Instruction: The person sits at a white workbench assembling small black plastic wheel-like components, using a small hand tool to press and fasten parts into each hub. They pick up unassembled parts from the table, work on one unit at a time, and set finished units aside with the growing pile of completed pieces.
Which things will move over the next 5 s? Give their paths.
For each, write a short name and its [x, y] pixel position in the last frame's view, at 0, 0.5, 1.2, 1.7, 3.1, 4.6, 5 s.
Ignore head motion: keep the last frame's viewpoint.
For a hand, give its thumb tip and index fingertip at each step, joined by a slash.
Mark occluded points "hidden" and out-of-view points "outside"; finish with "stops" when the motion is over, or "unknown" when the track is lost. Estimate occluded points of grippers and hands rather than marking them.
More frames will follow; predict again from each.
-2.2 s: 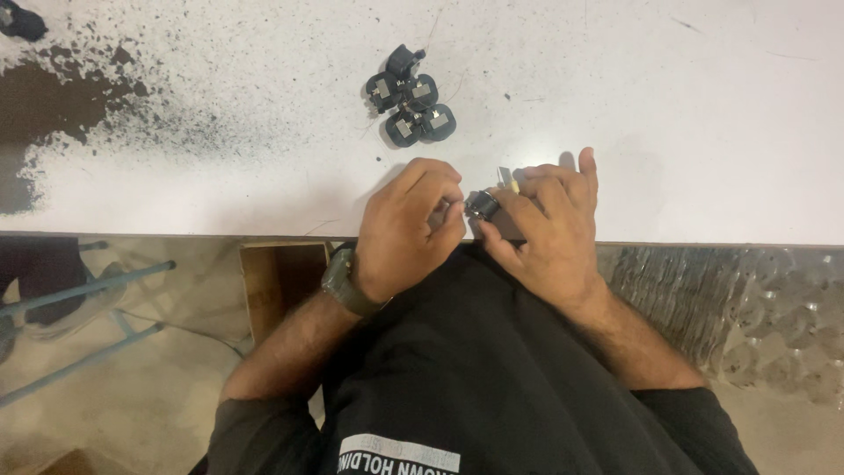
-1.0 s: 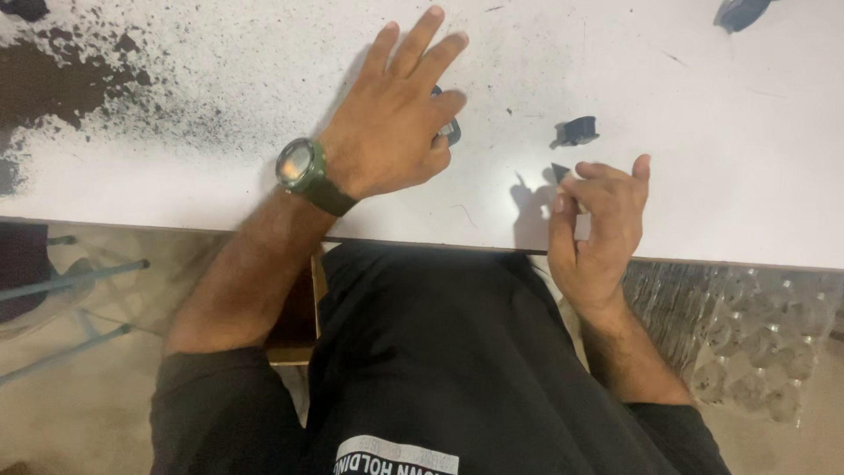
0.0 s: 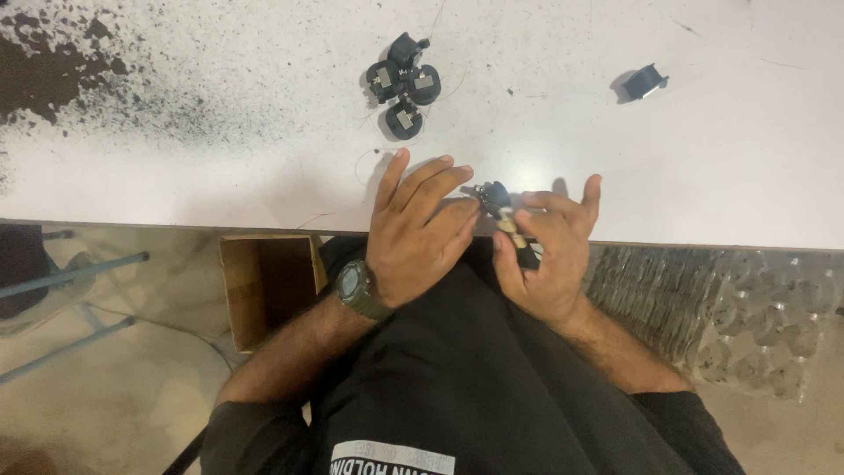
small knife with yellowish taped handle: [512, 230] [498, 223] [489, 226] [509, 214] [515, 186] [508, 231] [510, 235]
left hand: [471, 215]/[470, 207] [474, 217]/[471, 214] [469, 210]/[469, 204] [461, 212]/[453, 181] [462, 208]/[461, 213] [482, 208]/[478, 201] [485, 211]/[481, 204]
right hand: [504, 229]/[515, 216] [498, 227]/[506, 222] [493, 231]/[502, 233] [508, 220]/[505, 215] [487, 229]/[504, 203] [503, 235]/[517, 234] [505, 237]/[516, 236]

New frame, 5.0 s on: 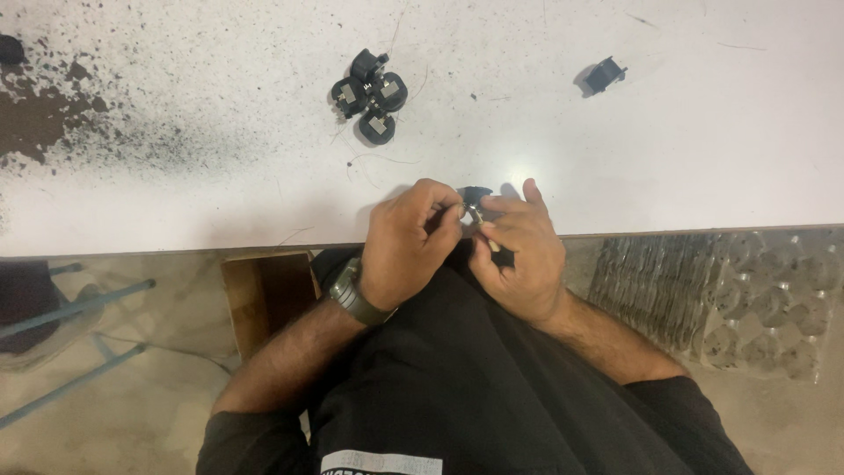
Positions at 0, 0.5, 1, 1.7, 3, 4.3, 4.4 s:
small knife with yellowish taped handle: [485, 231] [483, 226] [578, 161] [480, 168] [481, 228] [471, 234] [468, 233]
black plastic spool part: [475, 201] [476, 202] [556, 120] [584, 89] stops
black plastic spool part: [377, 127] [377, 127] [383, 126] [451, 197] [467, 198] [458, 198] [457, 198]
left hand: [457, 208]/[452, 202] [458, 210]/[455, 204] [411, 162]/[374, 131] [465, 218]/[441, 184] [451, 220]/[444, 210] [443, 215]/[439, 214] [442, 216]/[440, 215]
right hand: [481, 233]/[490, 231] [484, 234]/[490, 231] [568, 176]/[581, 163] [464, 219]/[460, 180] [476, 233]/[491, 220] [467, 235]/[469, 228] [468, 234]/[469, 231]

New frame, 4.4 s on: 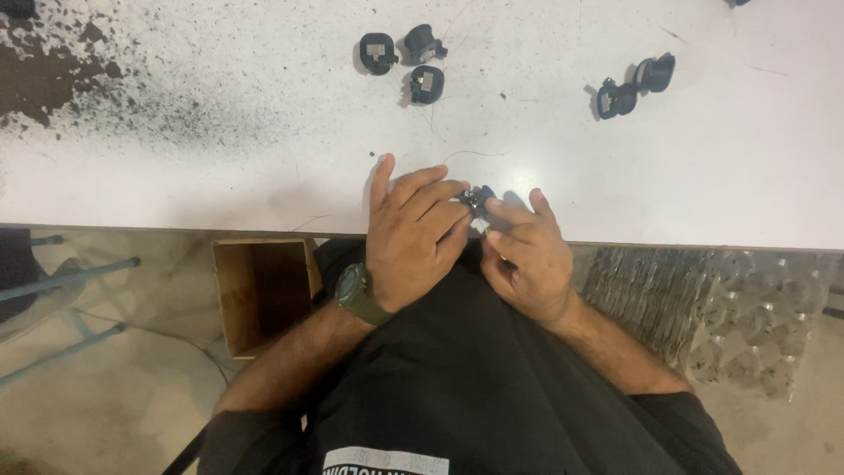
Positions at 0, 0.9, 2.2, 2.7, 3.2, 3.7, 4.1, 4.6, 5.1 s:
small knife with yellowish taped handle: [489, 236] [503, 242] [504, 242] [494, 239] [488, 232] [534, 174] [513, 182] stops
left hand: [464, 218]/[463, 216] [471, 221]/[467, 216] [469, 219]/[467, 213] [465, 220]/[466, 212] [459, 221]/[464, 211] [436, 221]/[418, 163] [454, 224]/[456, 216] [468, 232]/[466, 233] [457, 226]/[454, 231]
right hand: [487, 237]/[493, 235] [493, 239]/[506, 237] [495, 237]/[506, 235] [490, 238]/[496, 238] [491, 234]/[491, 234] [503, 232]/[519, 192] [485, 229]/[499, 195] stops

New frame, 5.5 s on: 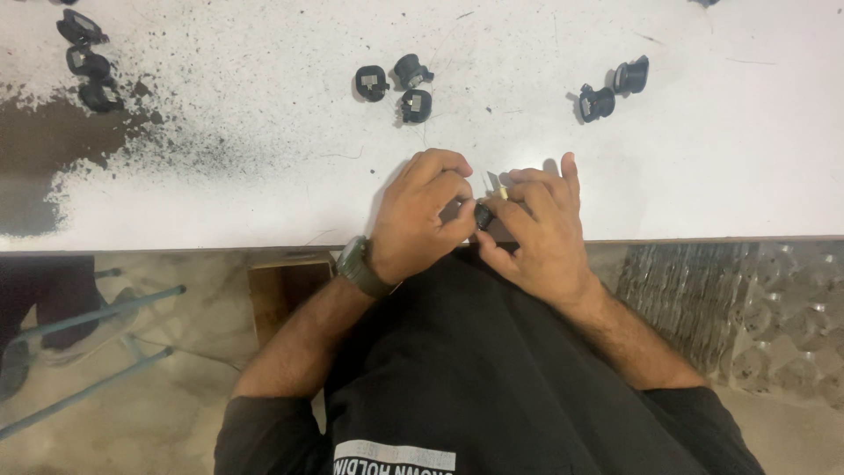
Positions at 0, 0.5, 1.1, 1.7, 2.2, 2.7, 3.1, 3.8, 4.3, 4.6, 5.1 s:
small knife with yellowish taped handle: [498, 189] [515, 177] [494, 240] [495, 237] [493, 233] [590, 160] [516, 173] [502, 181] [524, 187] [501, 235] [501, 235]
black plastic spool part: [483, 215] [477, 212] [480, 210] [483, 209] [486, 207] [597, 117] stops
black plastic spool part: [415, 106] [415, 106] [415, 106] [415, 106] [415, 106] [415, 106] [464, 198] [477, 202] stops
left hand: [467, 204]/[460, 197] [453, 220]/[442, 216] [454, 218]/[453, 208] [464, 223]/[457, 215] [462, 222]/[457, 216] [422, 110]/[385, 102] [472, 217]/[464, 187] [459, 219]/[468, 196] [464, 232]/[450, 206] [465, 216]/[460, 202] [468, 224]/[469, 215]
right hand: [480, 236]/[485, 205] [480, 236]/[497, 187] [485, 244]/[497, 230] [492, 241]/[497, 233] [496, 241]/[495, 233] [581, 171]/[592, 154] [496, 231]/[500, 192] [481, 222]/[495, 195] [502, 222]/[508, 202] [492, 231]/[498, 218] [493, 227]/[495, 219]

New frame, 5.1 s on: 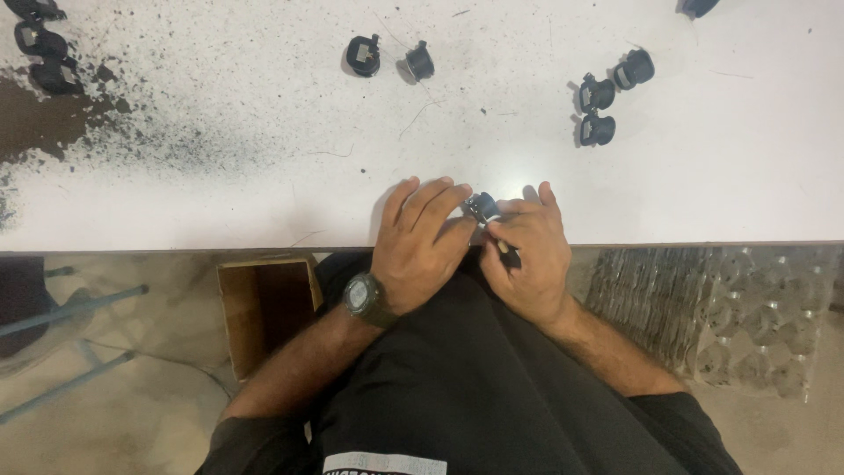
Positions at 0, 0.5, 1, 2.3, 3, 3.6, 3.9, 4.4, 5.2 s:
small knife with yellowish taped handle: [500, 244] [503, 249] [496, 241] [529, 179] [500, 195] [501, 195] [502, 194] [500, 199] [508, 255]
black plastic spool part: [481, 207] [480, 206] [480, 205] [528, 215] [482, 222] [483, 222] [484, 222] [484, 228] [489, 221]
left hand: [467, 232]/[469, 223] [465, 221]/[465, 213] [461, 224]/[465, 212] [520, 249]/[513, 219] [440, 242]/[432, 214] [454, 233]/[455, 226] [449, 229]/[453, 224] [469, 223]/[467, 212] [470, 240]/[463, 231]
right hand: [491, 235]/[495, 228] [491, 238]/[496, 232] [490, 233]/[489, 230] [531, 234]/[521, 200] [476, 241]/[490, 213] [475, 239]/[490, 212] [477, 240]/[491, 213] [480, 246]/[489, 213] [498, 249]/[503, 240]

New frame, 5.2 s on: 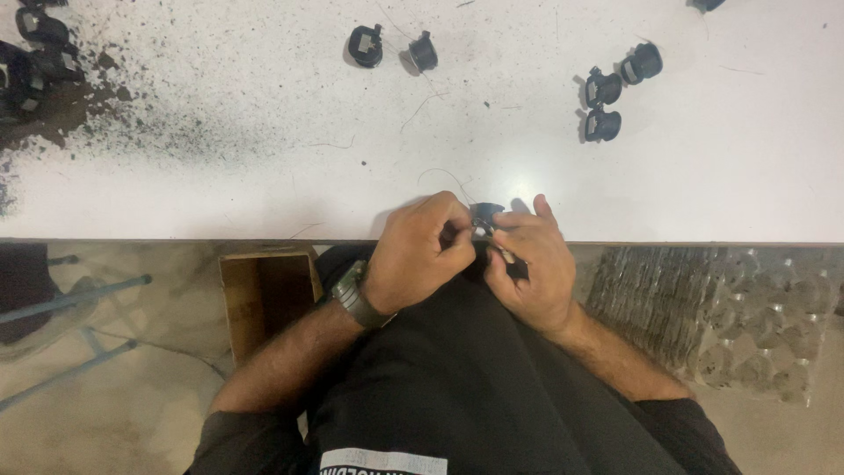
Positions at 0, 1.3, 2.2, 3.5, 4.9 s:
small knife with yellowish taped handle: [504, 252] [472, 176] [480, 230] [475, 231] [468, 229]
black plastic spool part: [485, 218] [579, 74] stops
black plastic spool part: [422, 53] [446, 208] [453, 198] stops
left hand: [466, 236]/[459, 227] [438, 220]/[443, 196] [440, 218]/[438, 209] [439, 213]/[434, 210] [432, 211]/[433, 201]
right hand: [494, 246]/[499, 236] [449, 231]/[457, 189] [473, 230]/[477, 222] [470, 228]/[474, 223] [466, 225]/[465, 224]

